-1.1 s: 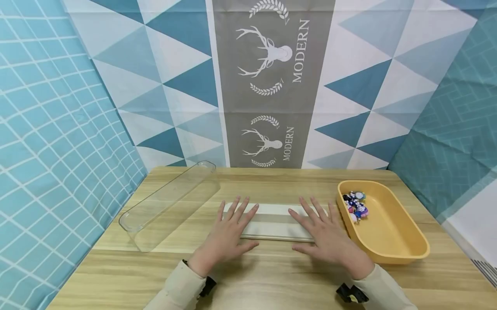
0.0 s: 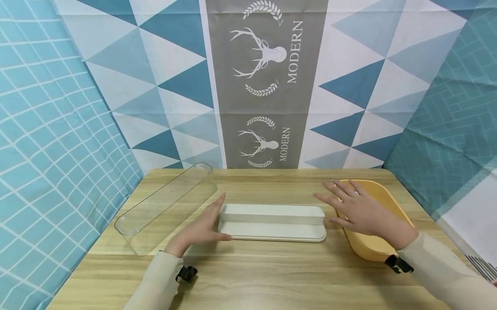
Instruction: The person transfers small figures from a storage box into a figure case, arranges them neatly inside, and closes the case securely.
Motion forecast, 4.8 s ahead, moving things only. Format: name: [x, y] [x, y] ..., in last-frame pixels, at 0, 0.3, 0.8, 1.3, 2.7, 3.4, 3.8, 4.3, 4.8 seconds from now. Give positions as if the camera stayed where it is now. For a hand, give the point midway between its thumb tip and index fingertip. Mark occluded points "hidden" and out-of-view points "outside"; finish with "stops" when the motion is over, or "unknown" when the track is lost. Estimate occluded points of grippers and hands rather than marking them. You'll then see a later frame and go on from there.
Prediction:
right hand: [317, 208] [326, 199] [344, 193] [355, 198] [356, 198] [356, 196] [359, 195] [357, 191] [355, 192]

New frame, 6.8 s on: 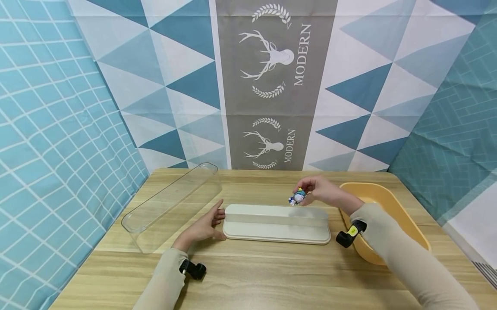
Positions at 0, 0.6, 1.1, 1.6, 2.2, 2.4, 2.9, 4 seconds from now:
small figure with teal hat: [298, 197] [273, 206] [258, 211] [247, 219] [240, 223] [240, 224] [237, 223] [236, 222]
right hand: [294, 200] [269, 210] [253, 216] [241, 223] [235, 227] [234, 227] [231, 220] [228, 222]

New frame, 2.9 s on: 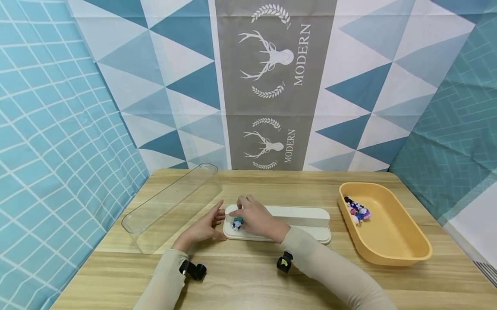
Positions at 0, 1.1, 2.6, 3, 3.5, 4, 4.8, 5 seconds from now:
right hand: [232, 220] [228, 222] [265, 222] [281, 216] [299, 210] [321, 197] [347, 194] [351, 197]

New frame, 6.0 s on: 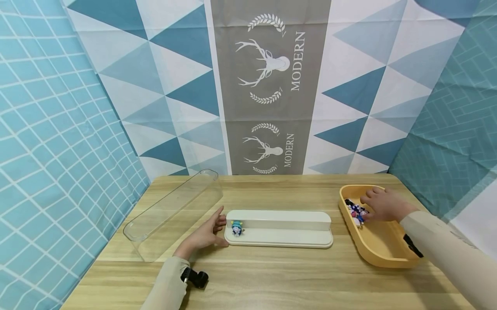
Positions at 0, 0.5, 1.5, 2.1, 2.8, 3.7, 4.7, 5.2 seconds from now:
small figure with purple hat: [363, 213] [363, 213] [362, 210] [361, 206] [361, 195] [356, 187] [338, 185] [325, 191]
right hand: [362, 214] [362, 214] [362, 214] [360, 209] [360, 198] [354, 186] [336, 184] [323, 190]

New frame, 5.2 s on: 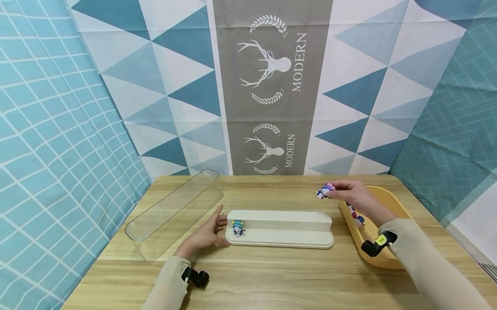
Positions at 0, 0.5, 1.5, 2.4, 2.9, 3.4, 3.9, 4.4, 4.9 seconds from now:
small figure with purple hat: [326, 191] [308, 199] [274, 215] [261, 223] [257, 228] stops
right hand: [324, 191] [306, 198] [270, 215] [256, 224] [252, 230] [249, 233] stops

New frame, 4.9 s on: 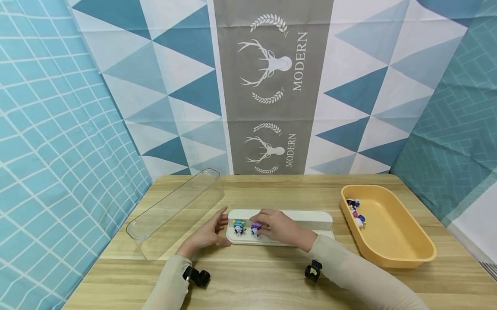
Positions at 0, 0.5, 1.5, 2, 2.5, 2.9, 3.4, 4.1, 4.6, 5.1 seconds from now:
right hand: [249, 230] [259, 225] [293, 216] [310, 207] [329, 196] [342, 195] [351, 199] [350, 204] stops

